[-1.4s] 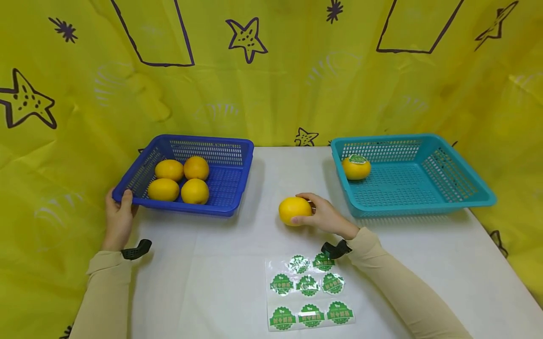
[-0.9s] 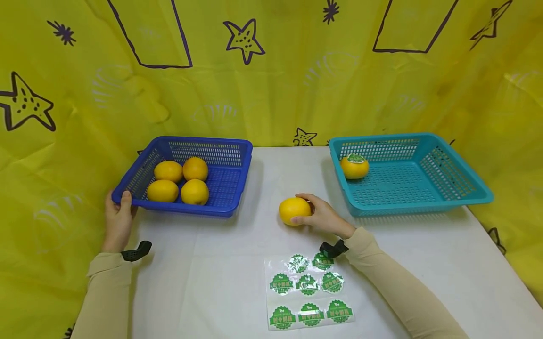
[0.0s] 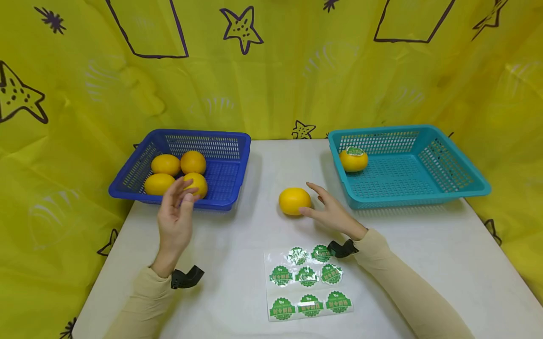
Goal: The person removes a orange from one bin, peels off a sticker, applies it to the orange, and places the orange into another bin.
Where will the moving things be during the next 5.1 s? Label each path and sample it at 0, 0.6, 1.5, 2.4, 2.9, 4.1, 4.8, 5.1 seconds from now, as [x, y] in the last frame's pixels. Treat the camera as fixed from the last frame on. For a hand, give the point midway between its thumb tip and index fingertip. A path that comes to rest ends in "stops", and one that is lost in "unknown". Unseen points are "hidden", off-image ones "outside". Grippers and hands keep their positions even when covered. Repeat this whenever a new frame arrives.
round green sticker: [297, 255] [297, 255] [297, 255] [299, 251] [297, 216] [294, 200] stops
left hand: [189, 187] [266, 237] [274, 252] [273, 248] [293, 219] [289, 201] [288, 198] [292, 188]
right hand: [308, 197] [308, 239] [302, 252] [308, 246] [307, 211] [307, 199] [307, 195] [303, 189]

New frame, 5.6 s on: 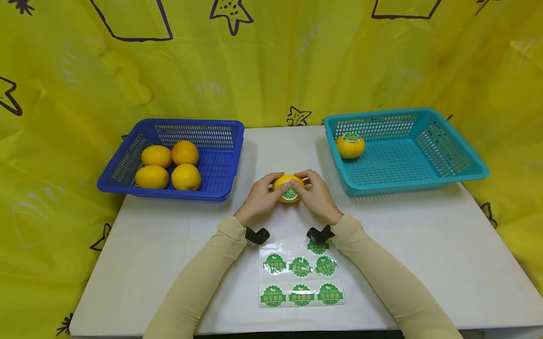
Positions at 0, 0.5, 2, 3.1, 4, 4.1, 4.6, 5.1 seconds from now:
right hand: [297, 179] [298, 178] [298, 185] [299, 185] [296, 191] [296, 191] [297, 192] [297, 184]

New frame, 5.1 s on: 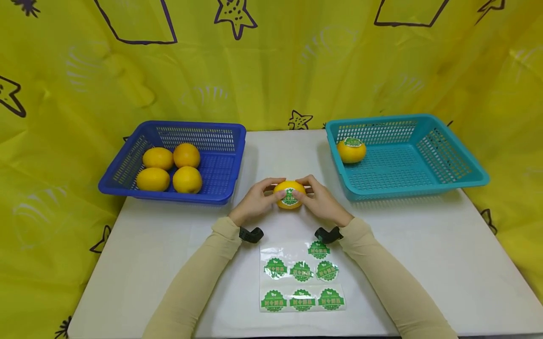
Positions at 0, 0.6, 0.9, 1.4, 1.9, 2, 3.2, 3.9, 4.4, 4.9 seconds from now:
orange: [289, 195] [288, 196] [288, 196] [290, 197] [291, 197] [293, 194] [386, 139] [396, 152] [388, 154] [386, 151]
round green sticker: [289, 197] [289, 198] [289, 198] [291, 199] [291, 199] [293, 196] [385, 134] [400, 148] [392, 150] [390, 144]
left hand: [290, 186] [291, 186] [291, 185] [289, 185] [292, 187] [294, 184] [384, 125] [405, 150] [397, 151] [390, 148]
right hand: [299, 188] [300, 189] [300, 187] [332, 186] [431, 166] [455, 163] [481, 175] stops

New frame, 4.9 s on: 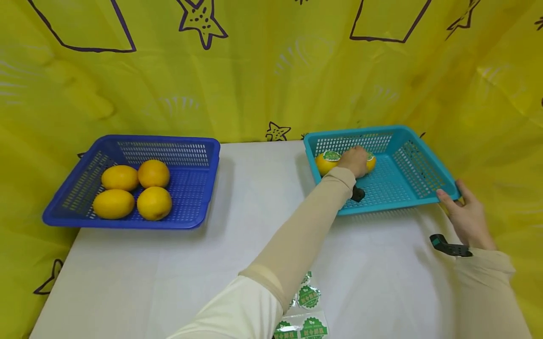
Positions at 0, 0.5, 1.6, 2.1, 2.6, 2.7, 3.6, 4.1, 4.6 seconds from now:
left hand: [369, 159] [363, 162] [225, 231] [72, 231] [41, 224] [43, 217] [53, 205] stops
right hand: [454, 187] [457, 188] [326, 196] [245, 215] [189, 196] [178, 188] [156, 195] [153, 199] [154, 203]

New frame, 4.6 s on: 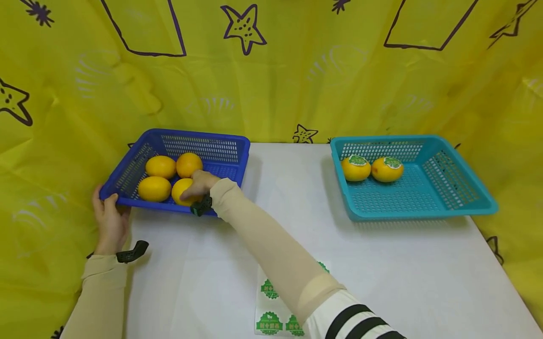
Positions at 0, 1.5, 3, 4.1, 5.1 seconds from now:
orange: [186, 192] [242, 202] [292, 223] [296, 214] [296, 214]
sheet of green stickers: [276, 303] [276, 303] [276, 303] [300, 297] [296, 285]
left hand: [109, 187] [108, 188] [140, 191] [276, 264] [272, 257]
right hand: [189, 192] [247, 197] [298, 217] [315, 214] [325, 253]

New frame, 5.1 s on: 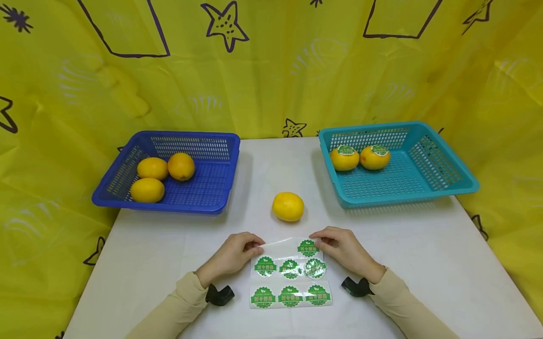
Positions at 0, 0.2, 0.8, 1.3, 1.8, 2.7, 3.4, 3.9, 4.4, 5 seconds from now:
round green sticker: [308, 248] [308, 246] [307, 248] [301, 221] [288, 206] [289, 203] [289, 205] [288, 206] stops
left hand: [267, 250] [266, 249] [265, 250] [269, 225] [284, 205] [285, 202] [286, 200] [292, 196] stops
right hand: [317, 242] [316, 242] [318, 245] [313, 217] [298, 201] [303, 205] [301, 204] [299, 201] [298, 200] [296, 207]

